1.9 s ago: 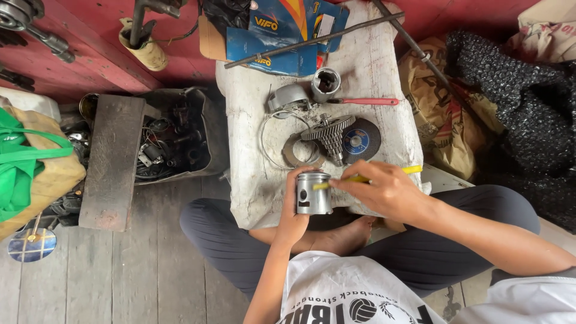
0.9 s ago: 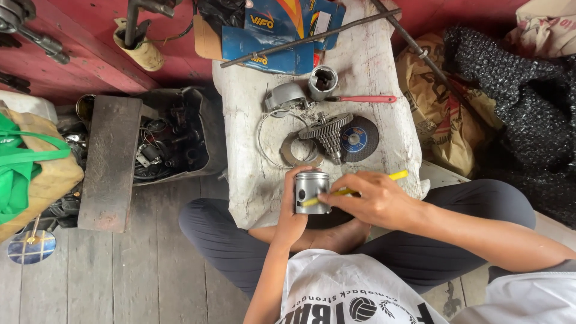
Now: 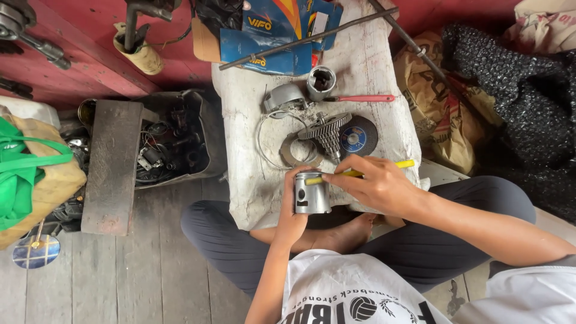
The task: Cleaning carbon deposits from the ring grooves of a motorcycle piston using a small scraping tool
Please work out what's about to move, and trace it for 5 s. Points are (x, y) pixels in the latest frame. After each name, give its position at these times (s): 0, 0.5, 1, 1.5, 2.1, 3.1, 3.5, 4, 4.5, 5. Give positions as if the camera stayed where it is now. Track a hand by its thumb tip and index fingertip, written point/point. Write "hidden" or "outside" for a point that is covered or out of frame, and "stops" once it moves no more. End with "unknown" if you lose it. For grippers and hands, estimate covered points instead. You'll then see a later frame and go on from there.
yellow toothbrush-like scraping tool: (359, 172) (353, 188) (351, 193) (354, 183) (356, 184) (353, 182) (349, 181) (356, 172) (363, 169) (361, 170)
left hand: (303, 203)/(308, 169) (305, 204)/(308, 170) (316, 196)/(310, 171) (308, 201)/(310, 169) (306, 206)/(310, 170) (313, 206)/(314, 169) (322, 203)/(313, 164) (302, 200)/(307, 165) (301, 193)/(307, 167) (299, 199)/(297, 160)
right hand: (341, 177)/(332, 182) (335, 194)/(325, 200) (333, 201)/(323, 206) (338, 189)/(326, 195) (339, 193)/(328, 197) (334, 193)/(324, 195) (339, 193)/(319, 190) (337, 181)/(326, 184) (343, 175)/(331, 176) (339, 175)/(334, 178)

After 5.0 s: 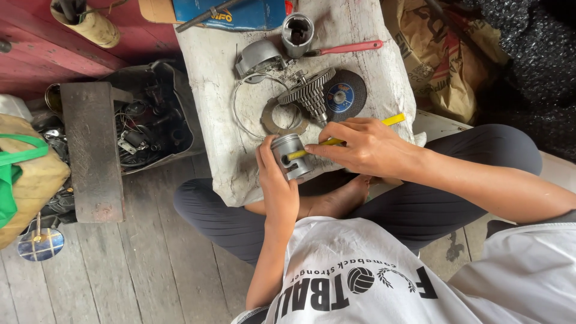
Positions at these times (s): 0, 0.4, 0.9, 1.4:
silver motorcycle piston: (292, 157) (293, 160) (291, 167) (290, 170)
yellow toothbrush-like scraping tool: (346, 138) (342, 145) (338, 153) (333, 167)
left hand: (285, 174)/(277, 133) (286, 168)/(282, 131) (289, 164)/(278, 139) (310, 174)/(280, 143)
right hand: (322, 146)/(317, 150) (320, 154)/(311, 159) (317, 165)/(310, 170) (317, 182)/(304, 184)

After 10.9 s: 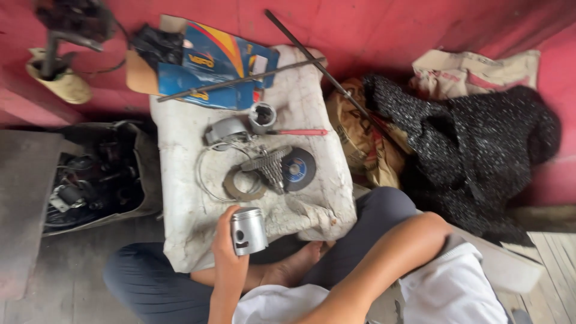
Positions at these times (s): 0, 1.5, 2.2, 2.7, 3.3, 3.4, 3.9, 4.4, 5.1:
yellow toothbrush-like scraping tool: hidden (292, 199) (273, 212) (273, 214) (284, 212) (287, 198) (284, 199) (281, 204) (283, 198)
left hand: (249, 241)/(238, 207) (259, 234)/(242, 214) (253, 223)/(244, 210) stops

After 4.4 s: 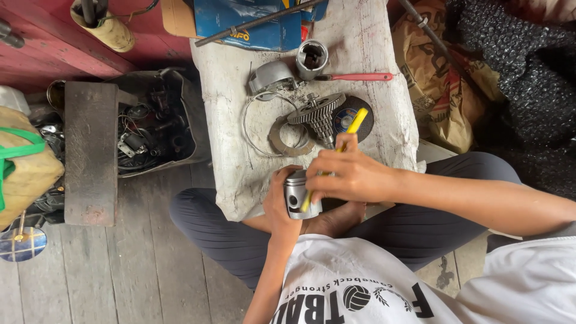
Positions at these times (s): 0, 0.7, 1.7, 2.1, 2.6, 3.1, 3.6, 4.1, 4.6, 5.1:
yellow toothbrush-like scraping tool: (334, 160) (337, 154) (342, 156) (344, 151) (342, 156) (341, 156) (339, 166) (337, 162) (336, 171) (336, 173)
right hand: (309, 204)/(307, 189) (307, 195)/(310, 183) (310, 193)/(315, 182) (312, 189)/(315, 177) (311, 196)/(315, 184) (312, 196)/(314, 185) (312, 207)/(314, 195) (313, 206)/(313, 193) (308, 209)/(313, 197) (306, 211)/(313, 197)

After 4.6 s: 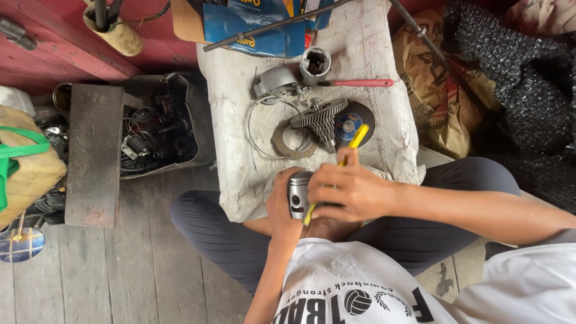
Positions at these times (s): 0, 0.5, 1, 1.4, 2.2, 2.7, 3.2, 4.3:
yellow toothbrush-like scraping tool: (336, 175) (336, 176) (335, 179) (335, 175) (338, 156) (340, 157) (338, 153) (339, 159)
right hand: (308, 212)/(313, 200) (307, 213)/(313, 200) (306, 217)/(311, 202) (306, 212)/(311, 199) (308, 193)/(310, 183) (309, 192)/(311, 183) (305, 189)/(311, 178) (308, 202)/(311, 171)

